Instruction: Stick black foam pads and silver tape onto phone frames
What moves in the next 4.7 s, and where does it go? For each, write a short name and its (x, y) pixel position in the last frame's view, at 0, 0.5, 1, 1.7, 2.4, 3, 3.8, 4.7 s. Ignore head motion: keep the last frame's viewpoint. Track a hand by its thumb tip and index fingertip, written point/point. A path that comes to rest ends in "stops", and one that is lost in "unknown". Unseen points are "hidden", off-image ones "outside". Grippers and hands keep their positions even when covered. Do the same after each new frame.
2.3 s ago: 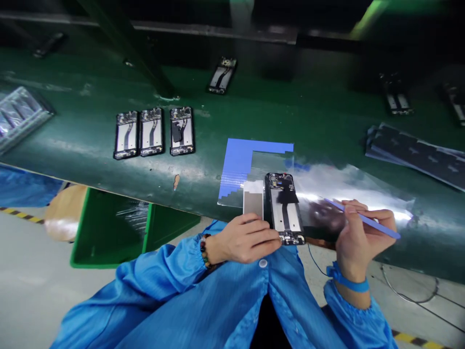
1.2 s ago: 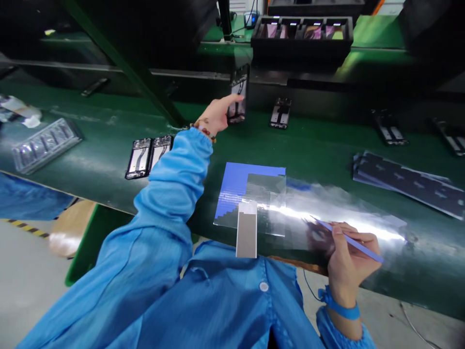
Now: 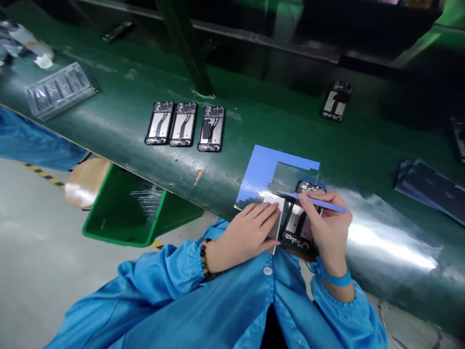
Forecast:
blue tweezers: (316, 202) (278, 207) (292, 203) (347, 206) outside outside (414, 245) (361, 221)
black phone frame: (302, 220) (302, 220) (302, 220) (307, 215) (305, 214) (303, 214) (304, 208) (302, 218)
clear sheet of black foam pads: hidden hidden hidden (452, 193) (437, 188) (435, 186) (381, 233) (379, 236)
black foam pad: hidden hidden hidden hidden hidden hidden (338, 221) (314, 205)
left hand: (279, 242)/(280, 211) (266, 248)/(260, 227) (266, 241)/(259, 226) (305, 198)/(310, 193) (300, 198)/(305, 196) (300, 197)/(304, 196) (327, 249)/(324, 228) (304, 198)/(313, 187)
right hand: (302, 196)/(311, 200) (265, 202)/(274, 208) (280, 197)/(291, 204) (333, 196)/(349, 206) (457, 198)/outside (453, 210)/(461, 205) (389, 230)/(379, 223) (337, 206)/(352, 219)

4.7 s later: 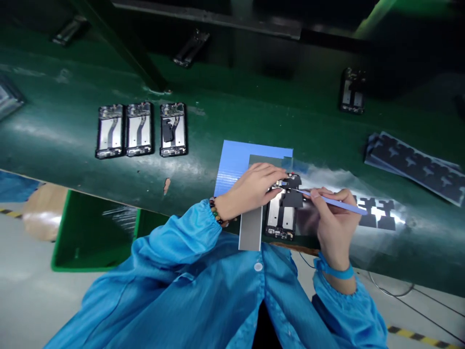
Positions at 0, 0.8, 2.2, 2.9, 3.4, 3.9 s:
blue tweezers: (334, 203) (329, 205) (329, 202) (282, 205) (297, 209) (313, 239)
black foam pad: (292, 193) (288, 193) (287, 191) hidden hidden (299, 70)
left hand: (280, 188)/(288, 176) (279, 188)/(285, 175) (278, 187)/(293, 180) (245, 227)/(248, 214) (245, 224)/(247, 213) (272, 240)/(271, 241)
right hand: (311, 192)/(327, 202) (308, 192)/(322, 203) (312, 190)/(326, 199) (264, 201)/(278, 204) (277, 205)/(292, 211) (294, 232)/(307, 239)

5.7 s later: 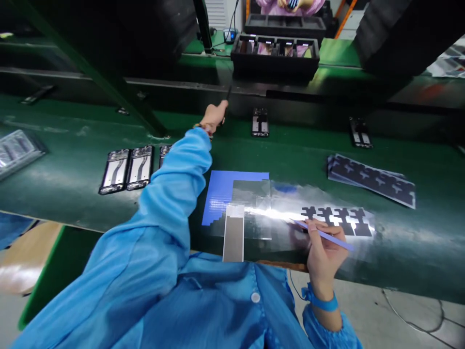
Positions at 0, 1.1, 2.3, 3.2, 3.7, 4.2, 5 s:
blue tweezers: (324, 236) (257, 219) (290, 202) (351, 225) (336, 219) (301, 211) (293, 212)
black foam pad: (309, 214) (309, 214) (309, 214) (309, 214) (300, 211) (271, 209) (266, 210)
right hand: (310, 224)/(319, 232) (247, 215)/(258, 220) (278, 197)/(292, 203) (336, 217)/(352, 225) (322, 210)/(339, 220) (290, 204)/(307, 213) (283, 206)/(296, 213)

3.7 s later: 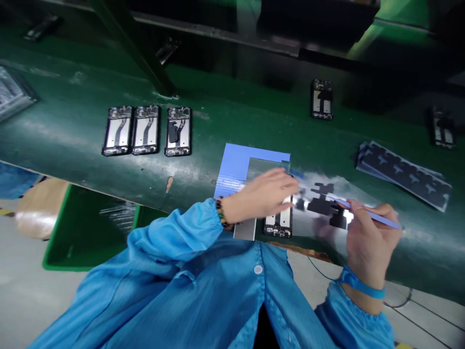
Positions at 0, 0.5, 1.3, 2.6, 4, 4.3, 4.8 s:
blue tweezers: (365, 212) (327, 200) (316, 199) (276, 204) (278, 196) (301, 209) (304, 237)
black foam pad: (320, 199) (289, 192) (282, 193) hidden (280, 196) stops
left hand: (294, 207)/(298, 197) (275, 189)/(277, 186) (275, 189)/(280, 179) (249, 209)/(245, 202) (247, 201)/(250, 196) (247, 201)/(251, 196) (266, 239)/(266, 237)
right hand: (350, 201)/(367, 213) (315, 190)/(332, 202) (305, 191)/(319, 201) (267, 199)/(276, 205) (269, 191)/(278, 198) (286, 204)/(299, 213) (291, 231)/(304, 239)

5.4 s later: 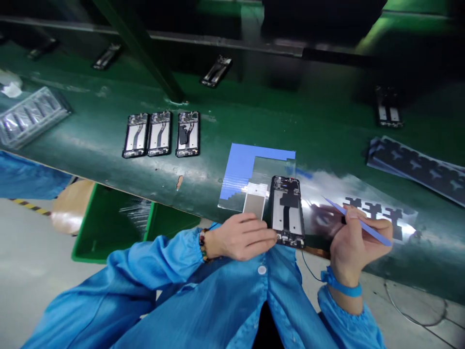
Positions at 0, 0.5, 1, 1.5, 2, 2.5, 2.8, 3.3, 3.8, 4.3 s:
blue tweezers: (359, 222) (358, 223) (352, 219) (353, 220) (353, 220) (324, 183) (290, 186) (287, 187) (279, 179) (278, 182)
black phone frame: (287, 211) (285, 84) (296, 92) stops
black phone frame: (188, 134) (188, 134) (187, 130) (240, 165) (287, 204) (281, 209) stops
black foam pad: (290, 197) (289, 78) (299, 87) stops
left hand: (271, 241)/(274, 240) (271, 103)/(280, 98) (199, 137)/(182, 123) (246, 166)/(239, 143) (295, 190)/(292, 183) (274, 183)/(270, 177) (255, 212)/(256, 199) (256, 217)/(257, 200) (257, 210)/(253, 188) (251, 204)/(247, 191)
right hand: (348, 209)/(364, 224) (345, 209)/(361, 223) (336, 208)/(354, 220) (340, 207)/(355, 220) (340, 207)/(354, 221) (312, 178)/(324, 187) (281, 181)/(293, 189) (276, 184)/(288, 189) (267, 173)/(280, 180) (267, 178)/(279, 185)

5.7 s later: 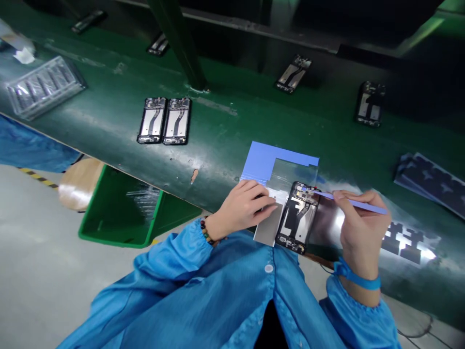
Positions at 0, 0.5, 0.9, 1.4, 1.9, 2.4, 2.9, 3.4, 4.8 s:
blue tweezers: (349, 202) (345, 204) (421, 226) (451, 258) (447, 253) (429, 246) (453, 258) (434, 244) (348, 225)
black phone frame: (297, 218) (300, 219) (305, 219) (319, 214) (319, 214) (319, 214) (319, 214) (319, 214) (305, 211)
clear sheet of black foam pads: (389, 238) (389, 238) (389, 238) (389, 238) (385, 226) (381, 227) (377, 230) (389, 231) (377, 229)
black foam pad: (373, 228) (373, 228) (373, 228) (373, 228) (387, 224) (369, 223) (367, 226) (382, 226) (307, 206)
left hand: (274, 206)/(273, 202) (300, 199)/(304, 195) (301, 203)/(301, 200) (347, 243)/(340, 229) (364, 258)/(358, 227) (348, 246)/(350, 219) (335, 228)/(339, 211) (349, 247)/(351, 224) (298, 198)/(308, 188)
right hand: (328, 193)/(345, 203) (331, 196)/(345, 206) (412, 216)/(420, 229) (428, 242)/(449, 259) (428, 238)/(450, 257) (415, 236)/(441, 252) (428, 241)/(453, 261) (418, 233)/(440, 250) (335, 212)/(350, 228)

